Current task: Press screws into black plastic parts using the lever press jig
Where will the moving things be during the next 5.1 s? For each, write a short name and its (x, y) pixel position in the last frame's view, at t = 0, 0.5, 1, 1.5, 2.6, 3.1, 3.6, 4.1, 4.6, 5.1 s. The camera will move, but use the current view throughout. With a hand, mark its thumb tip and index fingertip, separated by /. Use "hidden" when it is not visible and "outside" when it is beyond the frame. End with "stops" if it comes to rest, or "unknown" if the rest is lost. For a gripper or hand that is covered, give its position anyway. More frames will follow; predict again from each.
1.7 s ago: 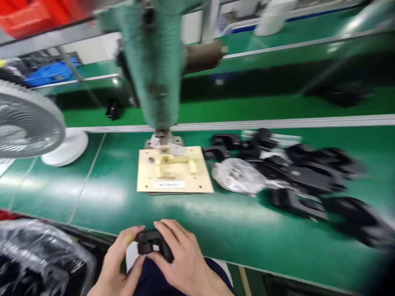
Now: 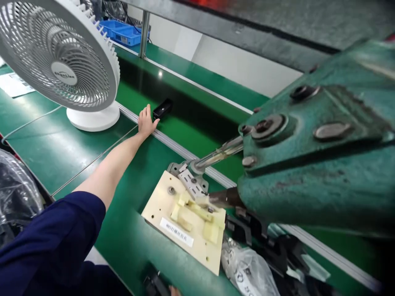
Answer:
black curved plastic clamp part: (153, 288) outside outside (190, 214) (188, 215) (173, 251) stops
small black knob with metal pin: (143, 277) (149, 284) outside (180, 209) (178, 210) (164, 247) stops
black hollow rectangular housing: (163, 109) (163, 117) (108, 176) (104, 186) stops
left hand: (158, 120)/(149, 106) (161, 125)/(157, 112) (106, 187)/(93, 164) (135, 241)/(137, 228) (180, 216)/(180, 188) (167, 257)/(167, 222) (163, 249)/(165, 209) (159, 245)/(163, 210) outside/(156, 289) outside

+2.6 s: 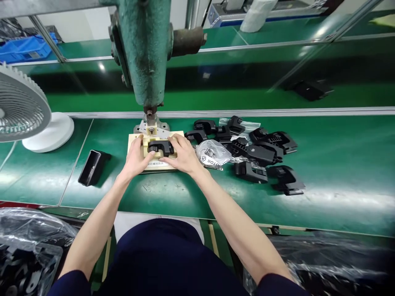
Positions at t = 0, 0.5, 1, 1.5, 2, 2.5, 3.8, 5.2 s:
black curved plastic clamp part: (161, 147) (162, 172) stops
small black knob with metal pin: (153, 149) (155, 173) stops
small silver screw: hidden hidden hidden hidden (189, 188) (158, 213) hidden (150, 160)
left hand: (152, 149)/(144, 134) (156, 175)/(147, 158) (149, 171)/(140, 151) (146, 171)/(138, 152) (147, 196)/(143, 181) (158, 207)/(157, 189) (143, 163)/(145, 146) (143, 162)/(145, 142)
right hand: (159, 159)/(166, 139) (189, 169)/(194, 156) (209, 155)/(207, 158) (210, 153)/(213, 156) (192, 190)/(186, 190) (164, 214)/(160, 219) (154, 164)/(154, 165) (155, 162)/(158, 165)

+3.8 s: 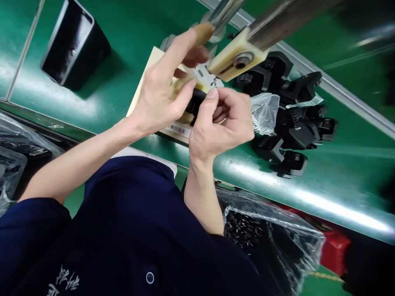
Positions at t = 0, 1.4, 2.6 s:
left hand: (194, 76)/(219, 28) (201, 71)/(237, 8) (213, 78)/outside
right hand: (219, 86)/(204, 92) (221, 82)/(207, 94) (222, 86)/(216, 107)

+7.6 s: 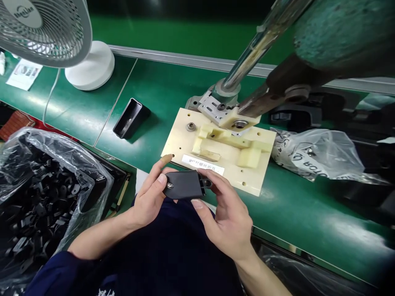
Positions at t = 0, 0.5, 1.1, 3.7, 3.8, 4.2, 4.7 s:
black curved plastic clamp part: (185, 185) (180, 185) (181, 195) (215, 275) (215, 287) (200, 259) (174, 236)
black hollow rectangular housing: (131, 118) (131, 118) (131, 118) (144, 238) (145, 244) (148, 224) (148, 226)
small silver screw: (169, 186) (166, 187) (161, 187) hidden hidden hidden hidden
left hand: (163, 171)/(170, 153) (167, 187)/(168, 152) (162, 188)/(171, 148) (138, 215)/(158, 224) (141, 220)/(160, 232) (144, 211)/(155, 221) (159, 227)/(155, 218)
right hand: (194, 195)/(204, 168) (192, 197)/(201, 173) (179, 206)/(198, 168) (237, 269)/(199, 241) (240, 281)/(201, 253) (220, 282)/(189, 259) (167, 243)/(171, 242)

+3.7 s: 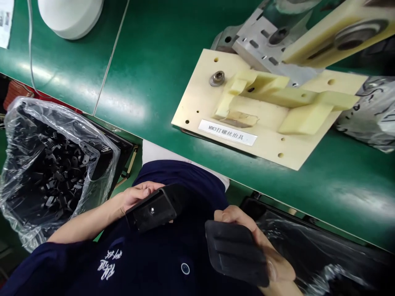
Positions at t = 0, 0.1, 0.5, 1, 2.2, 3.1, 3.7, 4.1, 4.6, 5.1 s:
black curved plastic clamp part: (236, 252) (235, 263) (218, 235) (186, 206) (167, 189) (177, 190) (174, 193) (176, 190) (175, 190) (172, 188)
black hollow rectangular housing: (156, 208) (157, 213) (160, 195) (161, 196) (155, 198) (152, 191) (156, 195) stops
left hand: (148, 189)/(170, 197) (151, 193)/(172, 204) (154, 185)/(167, 194) (172, 200)/(167, 190) (156, 175)/(167, 188) (158, 171)/(159, 186) (162, 178)/(165, 185) (163, 178)/(166, 192) (163, 179)/(165, 187) (164, 177)/(162, 194)
right hand: (275, 258)/(217, 217) (278, 272)/(219, 229) (247, 265)/(205, 234) (179, 213)/(183, 212) (179, 183)/(182, 187) (179, 200)/(184, 200) (176, 199)/(180, 197) (171, 196)/(179, 195) (181, 196)/(184, 197) (184, 194)/(186, 199)

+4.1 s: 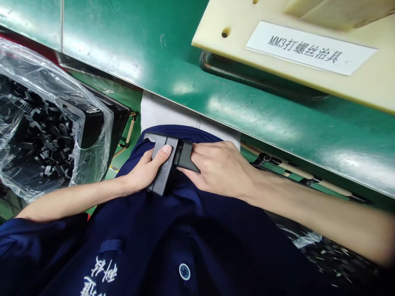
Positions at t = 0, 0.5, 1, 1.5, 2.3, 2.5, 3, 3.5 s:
black curved plastic clamp part: (187, 156) (184, 156) (181, 155) (176, 151) (179, 160) (182, 147) (162, 182) (184, 138)
black hollow rectangular housing: (162, 163) (163, 163) (160, 164) (160, 159) (162, 153) (161, 156) (155, 147) (154, 150)
left hand: (172, 142)/(174, 159) (172, 143)/(173, 154) (173, 141)/(169, 161) (165, 137)/(169, 154) (172, 138)/(169, 147) (169, 142)/(167, 149) (147, 122)/(149, 149) (153, 123)/(160, 141)
right hand: (180, 163)/(189, 162) (192, 163)/(196, 164) (196, 161)/(198, 166) (189, 152)/(190, 156) (181, 165)/(189, 166) (176, 156)/(185, 152) (174, 185)/(177, 182) (177, 144)/(186, 135)

